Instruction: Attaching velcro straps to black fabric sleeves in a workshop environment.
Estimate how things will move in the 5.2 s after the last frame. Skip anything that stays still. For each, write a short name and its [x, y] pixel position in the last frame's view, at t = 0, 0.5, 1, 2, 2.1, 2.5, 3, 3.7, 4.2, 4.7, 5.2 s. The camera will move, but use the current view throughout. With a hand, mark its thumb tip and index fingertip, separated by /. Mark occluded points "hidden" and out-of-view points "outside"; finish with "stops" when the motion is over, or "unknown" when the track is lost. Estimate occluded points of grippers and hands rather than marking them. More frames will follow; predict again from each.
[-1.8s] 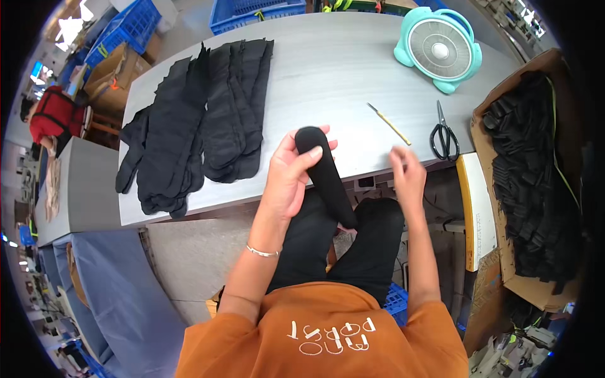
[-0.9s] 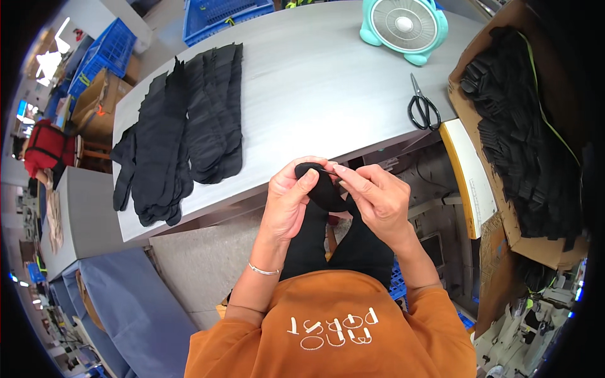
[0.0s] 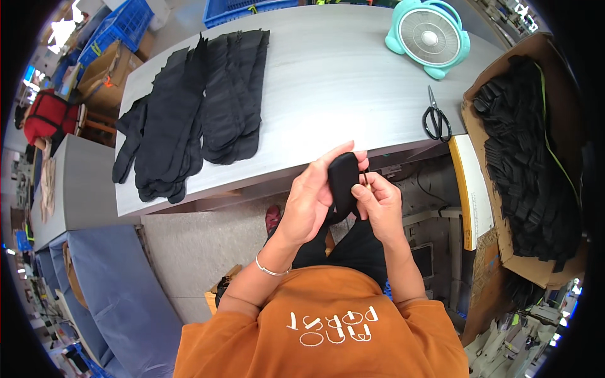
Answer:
black padded fabric strap: [342, 194] [343, 205] [346, 212] [346, 209] [343, 209] [365, 208] [337, 212] [343, 212] [338, 211] [336, 215] [343, 180]
wooden-handled awl: [366, 183] [369, 181] [362, 193] [379, 192] [380, 191] [385, 191] [366, 192] [366, 189] [365, 187] [362, 191] hidden
left hand: [324, 162]/[347, 142] [343, 189]/[348, 176] [343, 190]/[350, 178] [349, 183]/[352, 175] [347, 180]/[350, 170] [361, 187]/[366, 158] [346, 182]/[349, 170] [349, 182]/[352, 170] [348, 181]/[350, 171] [348, 189]/[348, 183] [358, 129]/[363, 124]
right hand: [352, 188]/[355, 182] [375, 193]/[375, 175] [366, 203]/[366, 184] [365, 184]/[368, 173] [364, 181]/[367, 170] [370, 195]/[373, 181] [364, 200]/[369, 181] [370, 199]/[368, 180] [371, 198]/[363, 180] [363, 192]/[360, 191] [343, 180]/[341, 172]

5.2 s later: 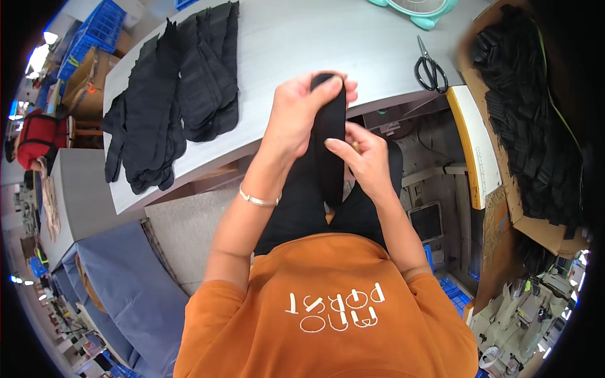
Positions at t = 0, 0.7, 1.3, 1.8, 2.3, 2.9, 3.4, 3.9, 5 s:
black padded fabric strap: [329, 140] [323, 122] [331, 119] [328, 119] [289, 116] [299, 130] [310, 129] [311, 137] [318, 129]
wooden-handled awl: hidden hidden [364, 199] [364, 182] [348, 206] [366, 194] [364, 192] [360, 205] [368, 187]
left hand: [337, 83]/[344, 77] [330, 75]/[309, 49] [326, 94]/[300, 72] [337, 179]/[331, 182] [329, 173]/[334, 175] [331, 181]/[333, 173] [336, 163]/[334, 160] [328, 147]/[328, 149] [328, 156]/[334, 147]
right hand: [330, 140]/[328, 132] [328, 154]/[327, 160] [344, 186]/[345, 193] [350, 179]/[346, 182] [332, 202]/[336, 190] [348, 188]/[344, 187] [344, 189]/[344, 190] [340, 201]/[344, 205] [345, 181]/[351, 173]

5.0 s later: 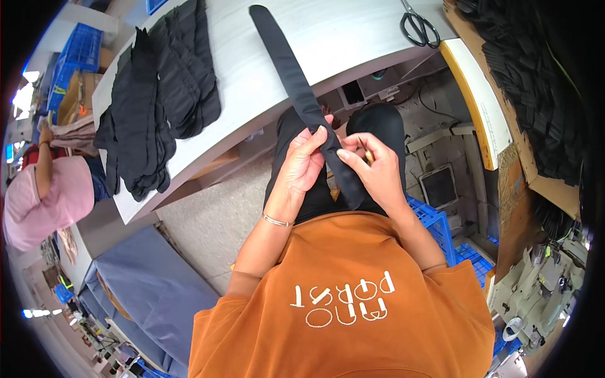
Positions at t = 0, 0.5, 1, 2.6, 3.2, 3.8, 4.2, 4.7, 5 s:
wooden-handled awl: [368, 156] [361, 145] [353, 146] hidden [416, 108] [361, 14] stops
grey foam strip: hidden hidden hidden hidden hidden hidden hidden [379, 16] [307, 46]
left hand: [319, 128]/[326, 119] [324, 125]/[323, 120] [306, 73]/[287, 66] [287, 40]/[279, 39] [290, 53]/[278, 42] [291, 57]/[281, 43] [295, 58]/[285, 44] [300, 58]/[296, 49] [318, 103]/[321, 91]
right hand: [341, 153]/[348, 143] [339, 141]/[343, 139] [331, 144]/[331, 146] [397, 273]/[396, 273] [398, 100]/[393, 77] [416, 19]/[419, 5] unknown

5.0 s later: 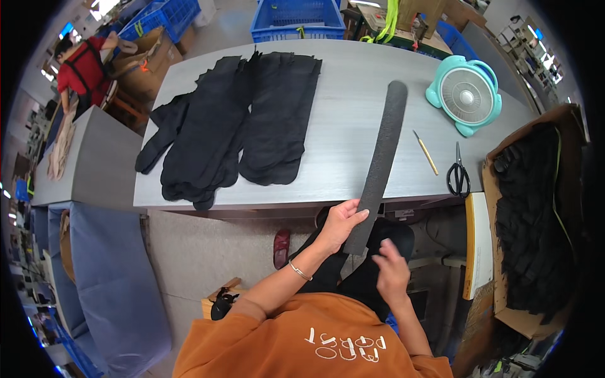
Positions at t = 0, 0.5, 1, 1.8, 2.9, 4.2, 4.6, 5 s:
grey foam strip: [382, 165] [403, 199] [391, 230] [390, 243] [377, 250] [389, 247] [399, 255] [395, 251]
flat black fabric sleeve: hidden hidden hidden hidden [296, 101] [321, 107] [354, 146] [358, 129]
left hand: [369, 213]/[373, 204] [349, 221]/[352, 215] [233, 108]/[223, 96] [278, 122]/[272, 105] [317, 151]/[305, 128] [347, 144]/[348, 139] [373, 203]/[369, 175] [365, 172]/[364, 153]
right hand: [385, 260]/[381, 250] [399, 200]/[397, 197] [385, 236]/[387, 230] [384, 248]/[386, 244] [372, 255]/[375, 248] [388, 253]/[390, 247] [399, 251]/[402, 241] [392, 246]/[398, 234]

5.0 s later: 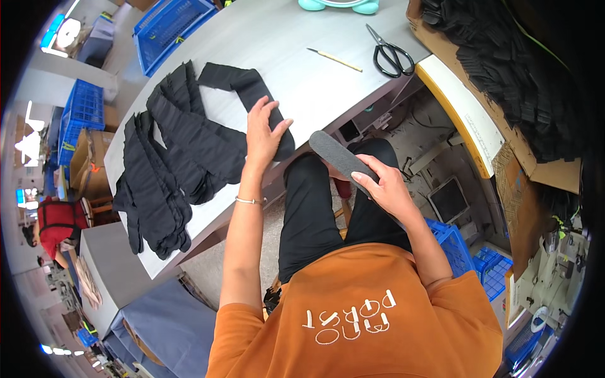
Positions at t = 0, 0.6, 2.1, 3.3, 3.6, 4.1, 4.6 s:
grey foam strip: [364, 177] [385, 185] [338, 163] [331, 171] [330, 165] [333, 173] [336, 167]
flat black fabric sleeve: [251, 91] [267, 110] [250, 103] [250, 108] [253, 108] [252, 113] [254, 118]
left hand: [287, 122]/[274, 106] [298, 173]/[292, 160] [278, 146]/[281, 142] [286, 162]/[280, 151] [287, 164]/[284, 156] [294, 165]/[295, 158] [291, 160]/[300, 161]
right hand: [356, 175]/[357, 158] [351, 187]/[345, 169] [302, 154]/[302, 130] [295, 157]/[297, 144] [294, 160]/[298, 150] [299, 157]/[301, 151] [303, 168]/[305, 156]

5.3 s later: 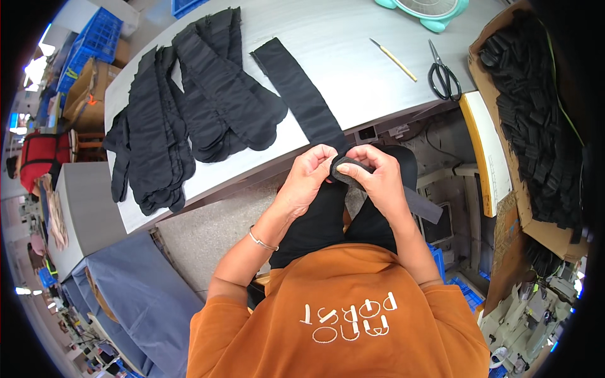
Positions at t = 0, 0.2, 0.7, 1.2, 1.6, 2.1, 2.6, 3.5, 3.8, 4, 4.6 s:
grey foam strip: [386, 189] [379, 186] [380, 190] [383, 186] [383, 177] [376, 191] [372, 201] [360, 207] [363, 214] [368, 213] [371, 211]
flat black fabric sleeve: [302, 96] [302, 96] [303, 98] [309, 104] [306, 104] [306, 104] [308, 105] [308, 107] stops
left hand: [337, 158]/[339, 160] [336, 158]/[339, 161] [330, 162]/[330, 165] [333, 170]/[334, 172] [333, 173]/[337, 175] [332, 175]/[333, 175] [328, 176]/[331, 177] [326, 170]/[329, 170] [330, 169]/[332, 171] [332, 170]/[332, 172] [336, 174]/[337, 173]
right hand: [343, 166]/[355, 158] [342, 167]/[344, 164] [339, 171]/[346, 170] [342, 179]/[347, 175] [342, 177]/[347, 171] [335, 181]/[340, 178] [333, 182]/[336, 181] [335, 180]/[337, 180] [339, 175]/[340, 173] [343, 176]/[344, 174] [346, 179]/[347, 176]

